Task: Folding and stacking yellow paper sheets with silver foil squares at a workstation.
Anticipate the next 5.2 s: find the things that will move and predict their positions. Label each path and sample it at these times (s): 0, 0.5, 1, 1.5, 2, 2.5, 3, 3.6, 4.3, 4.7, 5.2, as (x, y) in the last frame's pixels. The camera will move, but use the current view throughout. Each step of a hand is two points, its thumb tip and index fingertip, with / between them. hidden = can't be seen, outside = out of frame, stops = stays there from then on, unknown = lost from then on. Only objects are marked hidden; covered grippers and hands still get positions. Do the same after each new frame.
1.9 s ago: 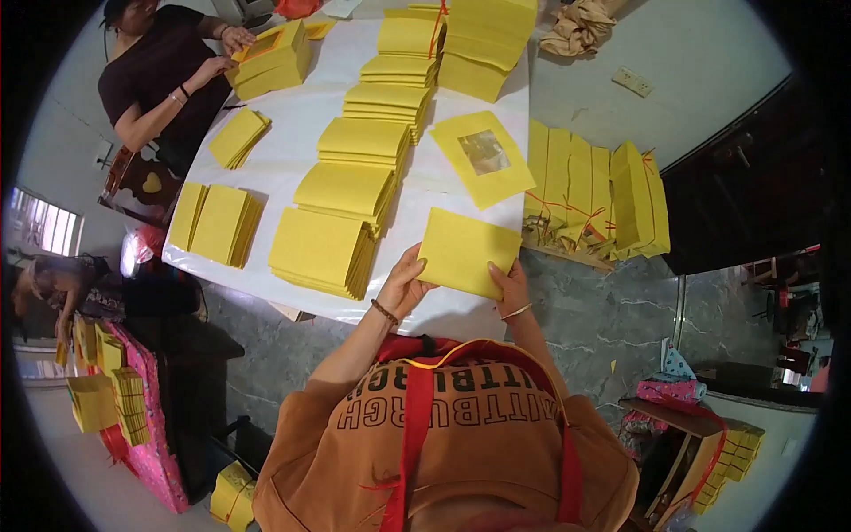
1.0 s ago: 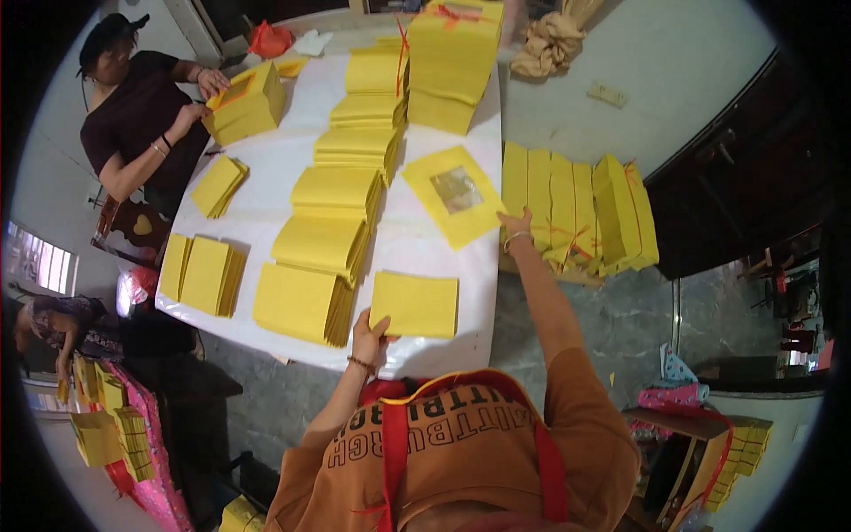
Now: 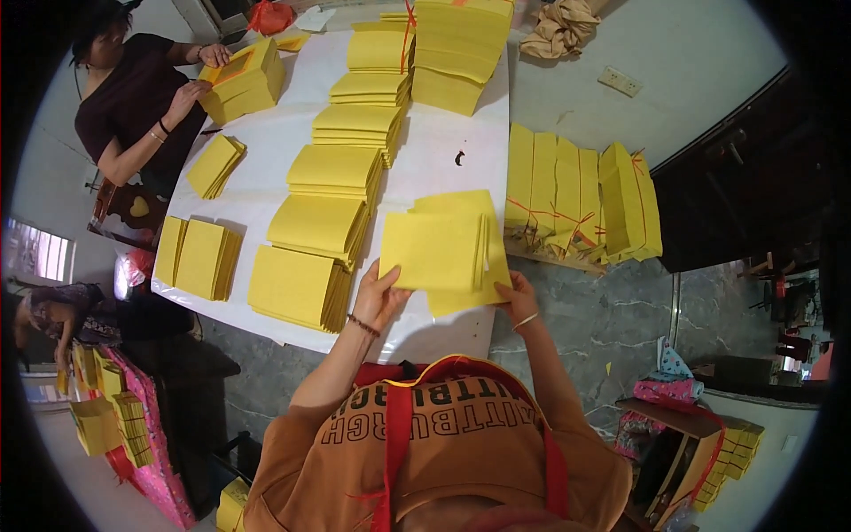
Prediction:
small bundle of folded yellow paper: (431, 251) (444, 141) (444, 134) stops
few loose yellow sheets with silver foil: (472, 246) (425, 272) (431, 272) (429, 272) (444, 263) (435, 277) (468, 300) (352, 104) stops
left hand: (397, 264)/(398, 251) (420, 147)/(414, 142) (416, 140)/(399, 132) (448, 176)/(464, 156) (442, 262)/(437, 227) (411, 301)/(407, 282) (434, 334)/(438, 308) (317, 140)/(318, 121) (312, 112)/(306, 95) (395, 132)/(398, 120) (538, 138)/(536, 126)
right hand: (498, 282)/(499, 273) (462, 309)/(467, 292) (463, 312)/(469, 295) (463, 312)/(468, 297) (466, 306)/(470, 290) (458, 310)/(456, 295) (488, 304)/(485, 289) (488, 299)/(484, 290) (490, 301)/(486, 294) (513, 292)/(505, 285) (622, 279)/(619, 274)

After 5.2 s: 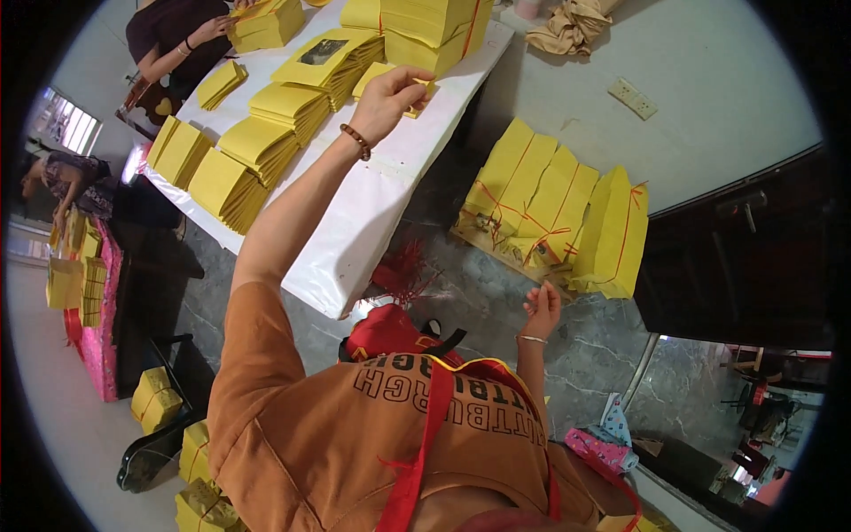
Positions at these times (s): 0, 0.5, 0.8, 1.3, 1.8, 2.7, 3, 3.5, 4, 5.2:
red tie string: (472, 27) (472, 27) (472, 27) outside outside (359, 17) (341, 11) stops
thick stack of yellow foil sheets: (432, 19) (432, 19) (432, 19) (432, 19) (432, 19) (432, 19) (432, 19) (444, 0) outside outside
left hand: (424, 87)/(432, 79) (377, 35)/(383, 29) outside outside outside outside (360, 13)/(375, 16) (391, 25)/(396, 23) (393, 48)/(387, 38) (361, 165)/(372, 162)
right hand: (546, 289)/(545, 284) (545, 123)/(549, 116) outside outside outside (484, 90)/(489, 101) (481, 28)/(492, 30) (475, 16)/(475, 16) (479, 30)/(481, 27) (390, 127)/(392, 123)

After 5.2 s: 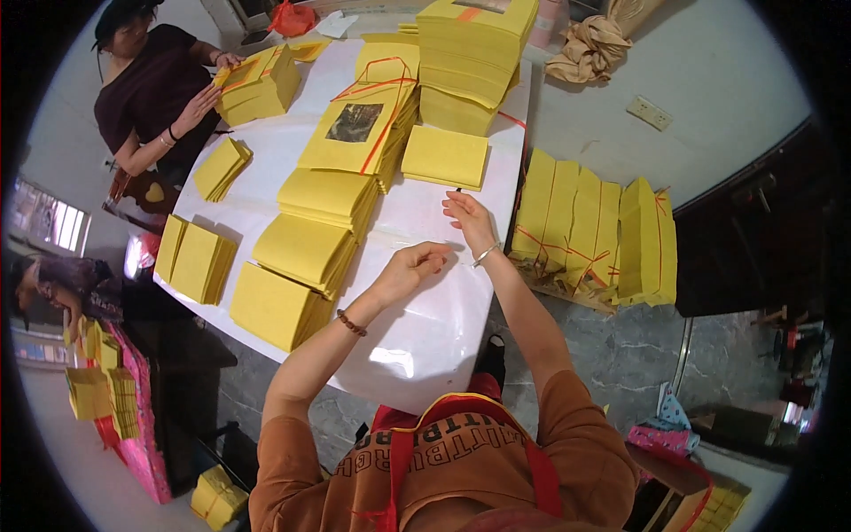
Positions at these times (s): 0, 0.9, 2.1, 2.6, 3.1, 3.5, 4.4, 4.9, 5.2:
thick stack of yellow foil sheets: (472, 40) (483, 38) (468, 49) (465, 48) (466, 54) (466, 53) (464, 55) (461, 52) (459, 50)
left hand: (442, 261)/(449, 252) (441, 53)/(478, 15) (439, 36)/outside (431, 35)/outside (439, 36)/outside (440, 36)/outside (438, 34)/outside (435, 31)/outside (435, 26)/outside
right hand: (451, 204)/(447, 197) (497, 84)/(515, 76) (472, 80)/(517, 58) (473, 74)/(515, 57) (467, 98)/(521, 64) (468, 96)/(522, 65) (469, 93)/(521, 52) (466, 87)/(512, 44) (468, 83)/(492, 40)

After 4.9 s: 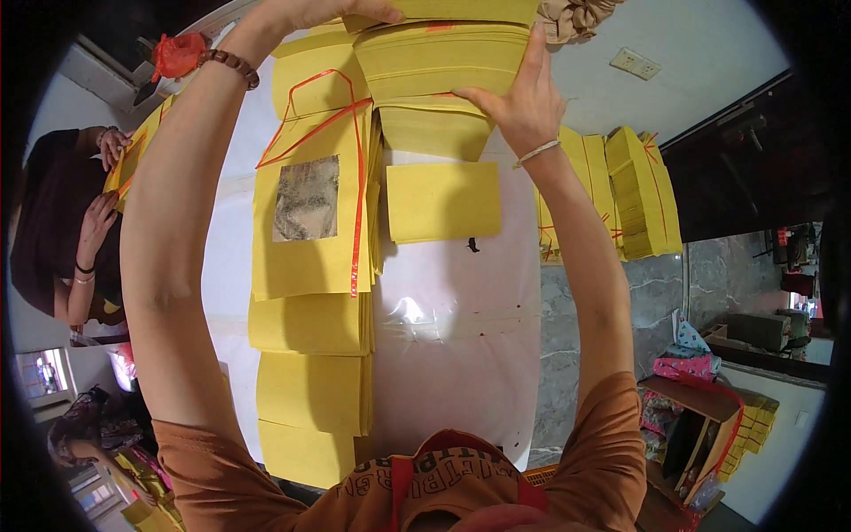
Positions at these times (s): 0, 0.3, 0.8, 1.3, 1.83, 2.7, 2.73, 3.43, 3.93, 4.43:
thick stack of yellow foil sheets: (443, 40) (441, 38) (458, 29) (470, 34) (472, 39) (472, 39) (465, 38) (465, 35) (474, 33) (466, 30)
left hand: (404, 14)/outside (403, 7)/outside (431, 4)/outside (440, 5)/outside (432, 12)/outside (426, 49)/outside (430, 56)/outside unknown
right hand: (458, 93)/(529, 23) (462, 87)/(503, 20) (478, 65)/(557, 23) (537, 68)/(548, 57) (548, 56)/(529, 63) (486, 73)/(504, 51) (484, 72)/(502, 51) (486, 79)/(507, 53) (464, 90)/(524, 47) (483, 78)/(518, 49)

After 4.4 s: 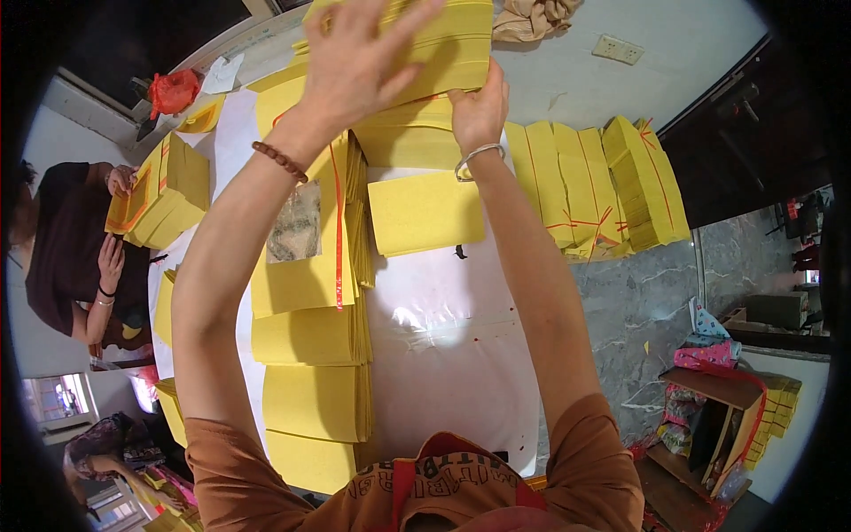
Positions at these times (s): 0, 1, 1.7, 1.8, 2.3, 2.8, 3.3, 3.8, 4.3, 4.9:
thick stack of yellow foil sheets: (425, 47) (372, 41) (330, 2) outside (524, 446) (447, 385) (460, 400) stops
thin stack of yellow foil sheets: (410, 113) (410, 113) (410, 113) (410, 113) (410, 113) (410, 113) (410, 113) (412, 59) (415, 61) (408, 67)
left hand: (411, 81)/(443, 11) (298, 23)/(315, 24) (191, 28)/(235, 10) outside (457, 491)/(446, 401) (412, 443)/(399, 390) (413, 459)/(365, 397) (390, 117)/(390, 103) (409, 108)/(413, 95) (392, 117)/(391, 108)
right hand: (453, 90)/(483, 56) (481, 23)/(448, 33) outside outside (562, 418)/(496, 388) (510, 358)/(478, 351) (555, 282)/(549, 269) (478, 81)/(472, 78) (481, 90)/(474, 80) (478, 97)/(474, 87)

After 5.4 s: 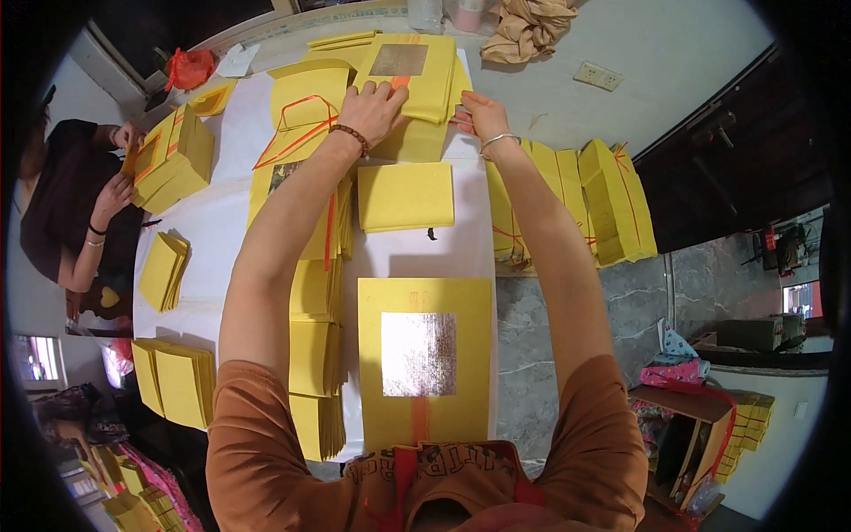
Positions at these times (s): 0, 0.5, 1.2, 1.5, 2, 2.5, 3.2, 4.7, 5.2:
thin stack of yellow foil sheets: (406, 72) (401, 34) (417, 31) (414, 62) (413, 65) (412, 63) (405, 66) hidden hidden
left hand: (405, 118)/(398, 93) (384, 46)/(364, 54) (399, 58)/(383, 60) (412, 97)/(403, 87) (412, 109)/(416, 88) (410, 115)/(417, 85) (388, 123)/(375, 77) (347, 377)/(379, 358) (359, 369)/(391, 359)
right hand: (462, 96)/(459, 93) (455, 76)/(452, 74) (437, 112)/(437, 103) (435, 116)/(434, 106) (441, 117)/(438, 108) (452, 105)/(457, 94) (431, 135)/(459, 90) (486, 255)/(454, 252) (510, 335)/(482, 312)

